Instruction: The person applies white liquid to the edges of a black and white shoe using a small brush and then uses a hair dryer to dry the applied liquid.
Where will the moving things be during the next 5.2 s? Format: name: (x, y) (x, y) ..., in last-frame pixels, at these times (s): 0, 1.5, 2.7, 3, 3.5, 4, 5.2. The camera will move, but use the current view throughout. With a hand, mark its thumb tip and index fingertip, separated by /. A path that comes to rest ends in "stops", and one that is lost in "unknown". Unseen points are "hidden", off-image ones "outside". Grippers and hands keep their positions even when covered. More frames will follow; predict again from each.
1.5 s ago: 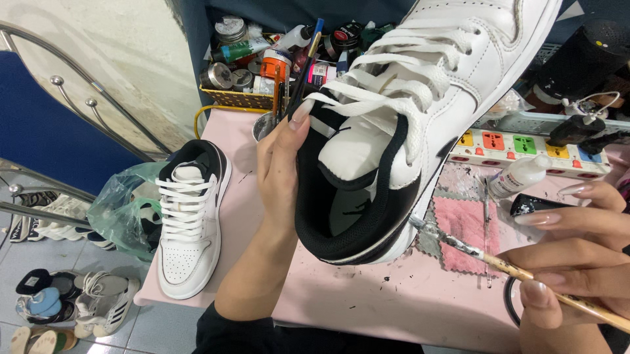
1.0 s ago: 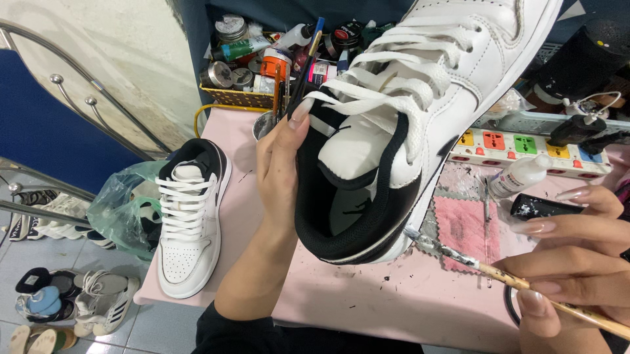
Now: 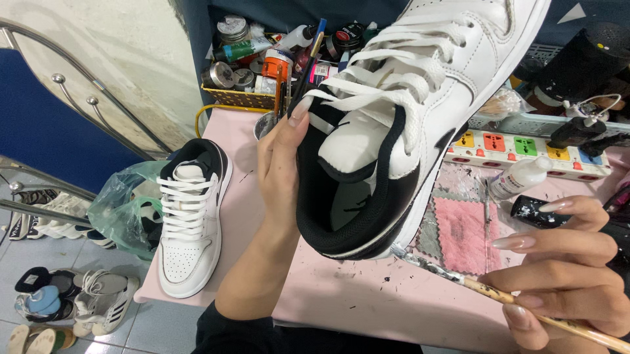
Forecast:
black and white sneaker: (404, 116) (406, 91) (385, 118) (377, 125) (365, 116) (373, 103) (386, 112)
wooden paintbrush with blue end: (546, 320) (535, 254) outside outside (594, 275) (561, 303) (523, 324)
left hand: (292, 133)/(304, 113) (330, 128)/(347, 99) (322, 148)/(357, 119) (322, 158)/(341, 122) (303, 150)/(321, 119) (311, 131)/(317, 88) (325, 133)/(335, 87)
right hand: (507, 300)/(542, 291) (490, 198)/(504, 199) (605, 188)/(600, 179) outside/(616, 220) (572, 259)/(573, 259) (552, 275)/(564, 274) (506, 296)/(496, 297)

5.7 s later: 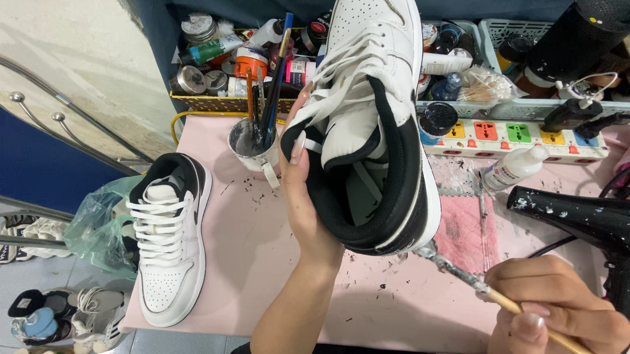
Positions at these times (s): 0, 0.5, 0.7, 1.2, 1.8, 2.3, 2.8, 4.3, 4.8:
black and white sneaker: (366, 118) (368, 121) (368, 121) (358, 121) (351, 114) (347, 115) (346, 117) stops
wooden paintbrush with blue end: (546, 331) (543, 332) (552, 329) (551, 329) (521, 322) (527, 326) stops
left hand: (295, 147)/(308, 92) (297, 151)/(310, 96) (298, 151)/(308, 94) (292, 155)/(301, 102) (287, 149)/(289, 102) (280, 150)/(287, 100) (287, 158)/(289, 106) stops
right hand: (530, 294)/(544, 292) (523, 301)/(535, 298) (529, 294)/(551, 295) (530, 300)/(544, 311) (484, 286)/(515, 286) (496, 299)/(529, 297) (486, 288)/(512, 290) (487, 281)/(515, 283) (490, 291)/(517, 291)

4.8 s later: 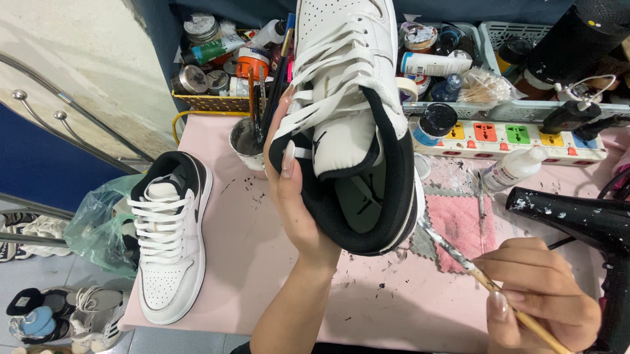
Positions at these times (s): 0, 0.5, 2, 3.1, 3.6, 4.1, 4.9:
black and white sneaker: (348, 120) (350, 121) (344, 116) (341, 115) (330, 112) (337, 74) (325, 73)
wooden paintbrush with blue end: (527, 321) (533, 317) (512, 322) (499, 325) (539, 323) (617, 301) (545, 293)
left hand: (289, 162)/(292, 105) (291, 161)/(291, 105) (283, 158)/(289, 103) (283, 158)/(286, 103) (271, 153)/(274, 98) (267, 126)/(271, 80) (254, 126)/(257, 78)
right hand: (489, 290)/(516, 290) (493, 277)/(537, 282) (479, 293)/(508, 293) (465, 297)/(489, 304) (516, 287)/(551, 294) (556, 287)/(566, 277) (501, 258)/(529, 274)

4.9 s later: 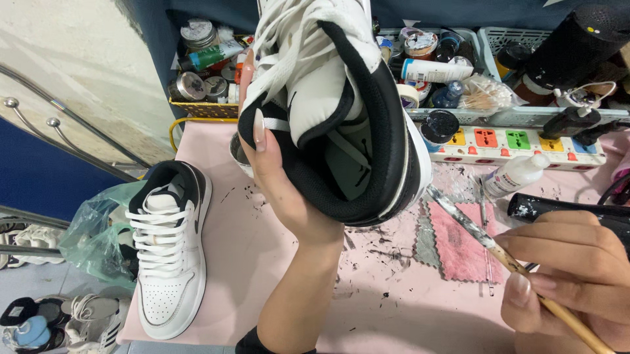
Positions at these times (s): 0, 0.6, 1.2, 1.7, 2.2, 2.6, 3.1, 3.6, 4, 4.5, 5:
black and white sneaker: (330, 84) (330, 81) (330, 83) (331, 84) (333, 82) (344, 97) (396, 167) (372, 167) (360, 179) (357, 186) (360, 189)
wooden paintbrush with blue end: (561, 311) (535, 307) (521, 313) (511, 319) (503, 321) outside outside stops
black hair dryer: (586, 211) (586, 211) (586, 211) (586, 211) (586, 211) (586, 211) (586, 211) (621, 219) outside outside outside
left hand: (258, 137)/(260, 88) (258, 132)/(261, 83) (259, 135)/(260, 85) (263, 136)/(263, 89) (265, 137)/(269, 92) (265, 146)/(289, 101) (314, 188)/(342, 145) (314, 210)/(329, 168) (317, 218)/(306, 179) (317, 217)/(300, 181) (320, 219)/(299, 183)
right hand: (510, 270)/(539, 286) (494, 268)/(520, 284) (483, 277)/(509, 287) (473, 277)/(494, 292) (458, 276)/(483, 289) (578, 241)/(590, 242) (475, 258)/(472, 235) (582, 267)/(594, 269) outside (595, 325)/outside (612, 315)/outside

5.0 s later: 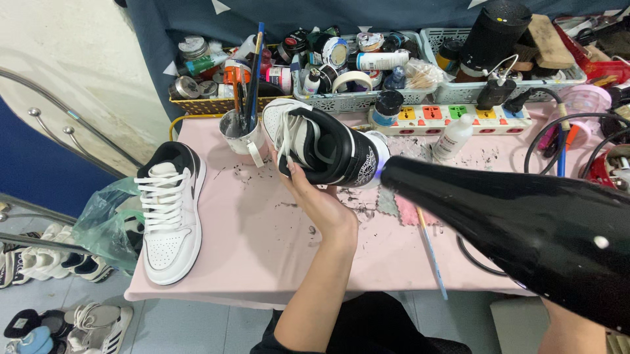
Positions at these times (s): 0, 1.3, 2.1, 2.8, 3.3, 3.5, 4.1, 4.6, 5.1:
black and white sneaker: (322, 145) (329, 125) (336, 120) (340, 126) (336, 126) (334, 128) (323, 124) (310, 116) (305, 117)
wooden paintbrush with blue end: (424, 228) (424, 228) (424, 228) (424, 228) (424, 228) (424, 228) (424, 228) (424, 228) (416, 201)
black hair dryer: (561, 226) (566, 190) (562, 206) (559, 205) (560, 189) (562, 159) (538, 183) (527, 177) (527, 177)
left hand: (290, 165)/(275, 147) (282, 157)/(285, 125) (280, 153)/(290, 116) (279, 159)/(293, 121) (276, 158)/(291, 123) (277, 160)/(290, 125) (276, 162)/(283, 131) (264, 153)/(266, 117) (262, 149)/(266, 119)
right hand: (540, 243)/(569, 219) (543, 222)/(569, 205) (547, 218)/(566, 206) (548, 215)/(563, 209) (544, 223)/(556, 220) (542, 213)/(558, 213) (525, 217)/(564, 216) (421, 221)/(433, 202) (423, 224)/(433, 198)

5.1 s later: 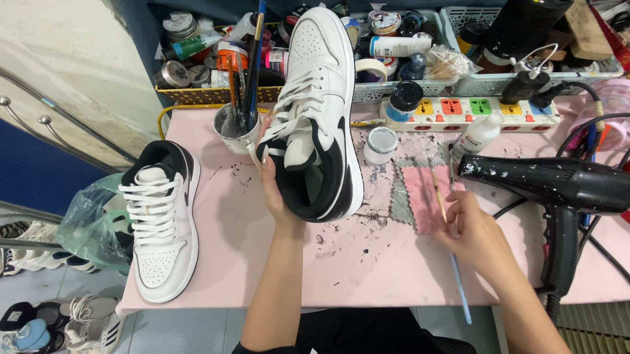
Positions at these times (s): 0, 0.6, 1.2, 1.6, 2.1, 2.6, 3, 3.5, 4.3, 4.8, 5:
black and white sneaker: (315, 116) (319, 123) (315, 122) (311, 120) (302, 49) (327, 63) (315, 60) (326, 71) (329, 72) (333, 75) (334, 74)
wooden paintbrush with blue end: (447, 226) (501, 156) (419, 109) (477, 86) (556, 62) (502, 140) (484, 159) (466, 167) (451, 168) (469, 166) (471, 157)
left hand: (266, 155)/(268, 117) (272, 160)/(278, 124) (270, 157)/(273, 124) (261, 149)/(269, 115) (226, 76)/(240, 29) (241, 85)/(257, 39) (248, 89)/(260, 52) (257, 88)/(268, 50) (258, 89)/(270, 48) (260, 89)/(274, 49) (260, 88)/(276, 54)
right hand: (439, 229)/(451, 201) (479, 130)/(470, 138) (399, 125)/(405, 129) (465, 80)/(456, 97) (559, 76)/(540, 98) (507, 174)/(512, 169) (494, 202)/(506, 183) (469, 206)/(479, 196) (455, 205)/(480, 206) (475, 196)/(494, 197) (478, 192)/(493, 190)

